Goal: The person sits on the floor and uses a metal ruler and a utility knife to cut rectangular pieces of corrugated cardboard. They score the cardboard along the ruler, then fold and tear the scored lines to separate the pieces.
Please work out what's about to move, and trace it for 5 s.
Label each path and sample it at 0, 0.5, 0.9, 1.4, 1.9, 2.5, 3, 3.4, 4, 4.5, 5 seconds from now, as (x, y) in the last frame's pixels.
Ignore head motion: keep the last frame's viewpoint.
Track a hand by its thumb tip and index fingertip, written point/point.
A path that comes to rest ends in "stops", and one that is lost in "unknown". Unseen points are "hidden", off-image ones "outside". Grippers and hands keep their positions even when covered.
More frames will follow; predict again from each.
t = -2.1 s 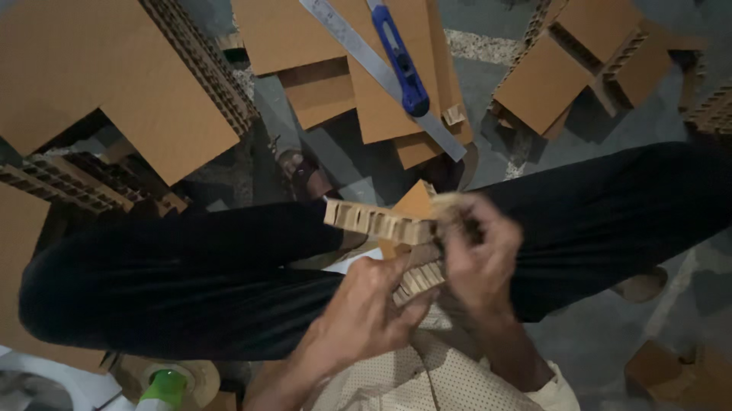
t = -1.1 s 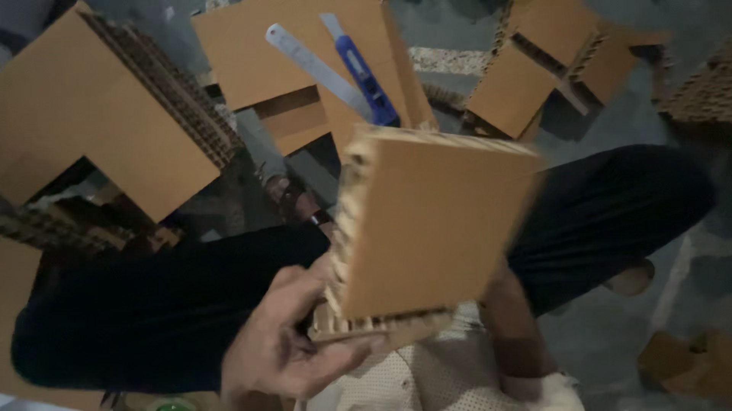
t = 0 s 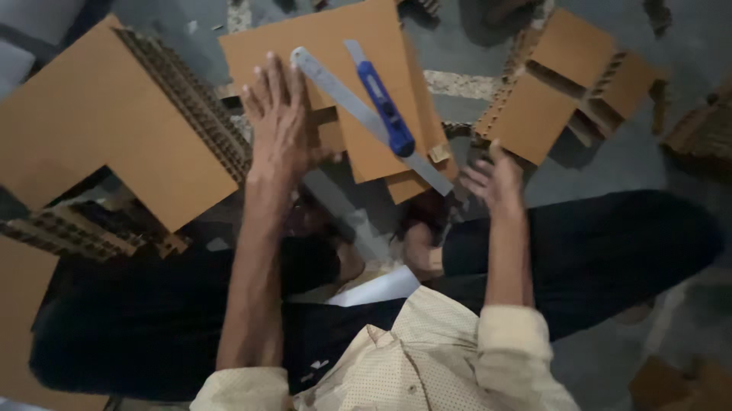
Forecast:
L-shaped cardboard sheet: (341, 78) (341, 82) (361, 105) (365, 107) (366, 109) (373, 112) (371, 117) stops
metal ruler: (372, 120) (358, 121) (380, 141) (387, 148) (391, 152) (402, 155) (381, 151) (377, 148) stops
blue utility knife: (382, 103) (374, 106) (445, 133) (437, 174) (451, 122) (479, 164) (425, 205) (404, 210) (394, 207) stops
left hand: (332, 156)/(289, 61) (321, 128)/(277, 24) (338, 160)/(289, 64) (330, 159)/(307, 65) (302, 114)/(248, 108) (349, 143)/(283, 78) (376, 165)/(331, 76) (377, 167)/(336, 75) (373, 163)/(343, 82) (366, 151)/(343, 82) (370, 155)/(345, 79)
right hand: (495, 143)/(494, 151) (381, 138)/(399, 104) (447, 156)/(458, 138) (425, 185)/(454, 172) (428, 138)/(452, 121) (452, 168)/(470, 162) (416, 218)/(421, 207) (408, 219)/(413, 193) (400, 214)/(402, 191) stops

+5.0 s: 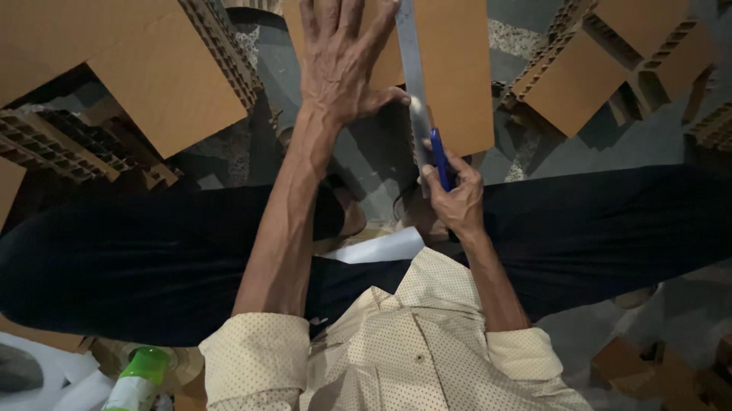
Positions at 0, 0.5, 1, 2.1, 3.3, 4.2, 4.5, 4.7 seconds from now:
left hand: (402, 97)/outside (407, 105)/outside (409, 105)/outside (408, 105)/outside (405, 107)/outside (404, 107)/outside stops

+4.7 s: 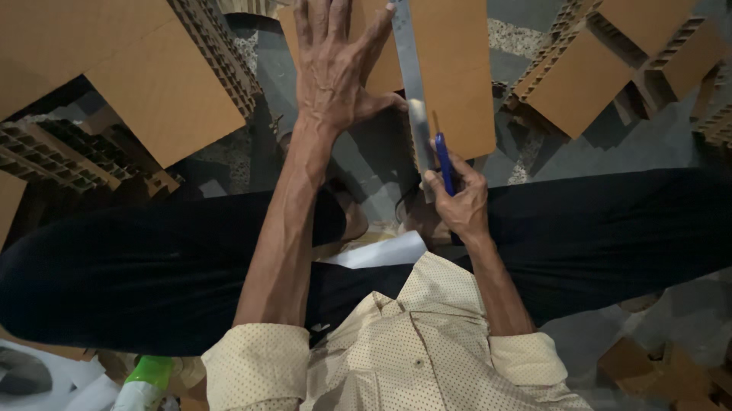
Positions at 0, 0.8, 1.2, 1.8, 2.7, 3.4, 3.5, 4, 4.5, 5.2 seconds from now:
blue utility knife: (444, 162) (443, 163) (442, 162) (442, 164) (442, 163) (442, 162) (442, 162) (440, 160) (469, 125) (432, 49)
right hand: (425, 175)/(436, 139) (425, 176)/(435, 141) (424, 175)/(436, 141) (423, 176)/(433, 142) (424, 176)/(434, 140) (424, 175)/(434, 139) (424, 174)/(433, 139) (424, 172)/(431, 143) (464, 150)/(465, 134) (431, 58)/(440, 21)

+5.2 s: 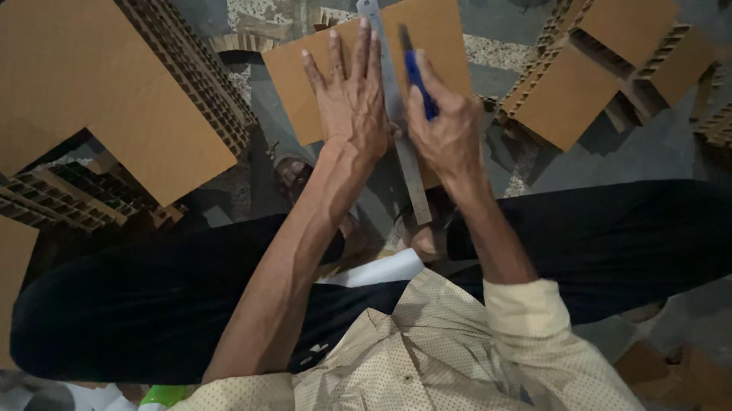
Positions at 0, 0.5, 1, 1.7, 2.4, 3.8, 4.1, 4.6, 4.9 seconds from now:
metal ruler: (396, 112) (397, 106) (398, 107) (399, 107) (443, 88) (432, 89) stops
blue utility knife: (416, 78) (400, 50) (413, 102) (452, 217) (512, 184) (415, 43) (422, 43) (427, 112) (443, 173)
left hand: (393, 133)/(373, 33) (379, 120)/(373, 32) (389, 122)/(375, 25) (394, 121)/(374, 21) (389, 122)/(370, 22) (384, 120)/(366, 25) (383, 119)/(347, 24) (381, 112)/(348, 20) (378, 114)/(352, 28)
right hand: (416, 87)/(423, 51) (401, 56)/(400, 22) (417, 109)/(409, 72) (433, 223)/(449, 210) (485, 179)/(505, 172) (408, 54)/(413, 29) (420, 50)/(426, 26) (435, 130)/(431, 110) (445, 179)/(440, 156)

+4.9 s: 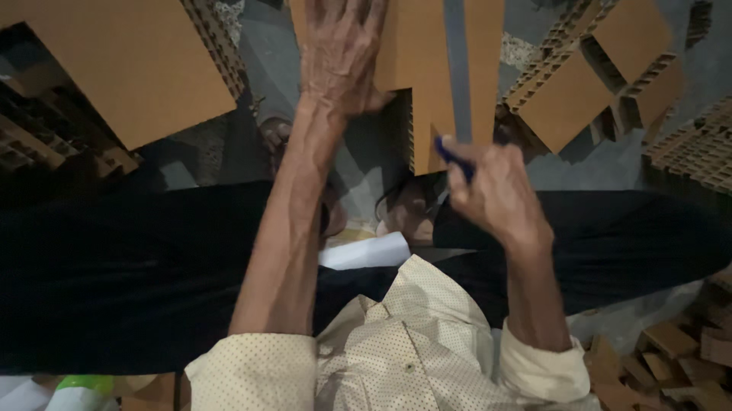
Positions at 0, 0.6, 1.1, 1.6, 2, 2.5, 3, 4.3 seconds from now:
blue utility knife: (453, 158) (440, 198) (437, 201) (428, 205) (439, 231) (420, 61) (414, 39) (485, 174)
left hand: (383, 86)/outside (389, 79)/outside (381, 82)/outside (387, 90)/outside (382, 84)/outside (377, 88)/outside (380, 88)/outside (402, 111)/outside
right hand: (456, 164)/(451, 140) (443, 215)/(442, 185) (440, 210)/(441, 182) (424, 217)/(431, 192) (442, 237)/(441, 207) (420, 69)/(433, 26) (412, 49)/(422, 7) (464, 173)/(470, 171)

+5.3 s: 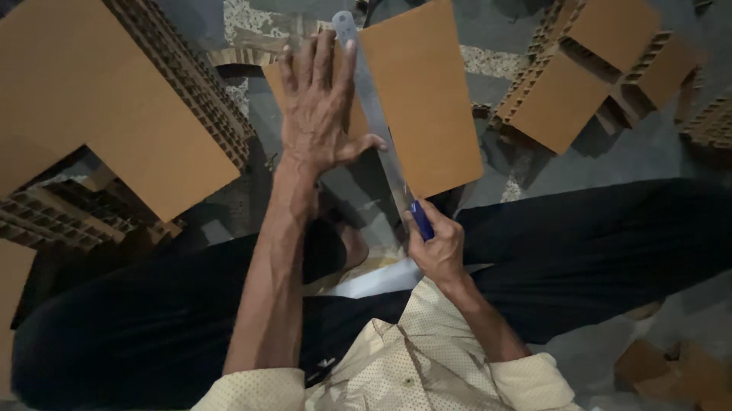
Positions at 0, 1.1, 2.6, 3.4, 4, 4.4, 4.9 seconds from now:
blue utility knife: (420, 217) (419, 216) (417, 218) (427, 157) (411, 126) (389, 88) (376, 71)
left hand: (395, 148)/(347, 42) (394, 144)/(349, 43) (390, 145)/(349, 43) (382, 149)/(352, 45) (383, 151)/(350, 45) (375, 149)/(349, 48) (371, 147)/(351, 46)
right hand: (407, 213)/(416, 195) (407, 214)/(414, 197) (406, 216)/(409, 196) (419, 160)/(428, 133) (413, 134)/(418, 100) (392, 100)/(392, 64) (379, 81)/(377, 47)

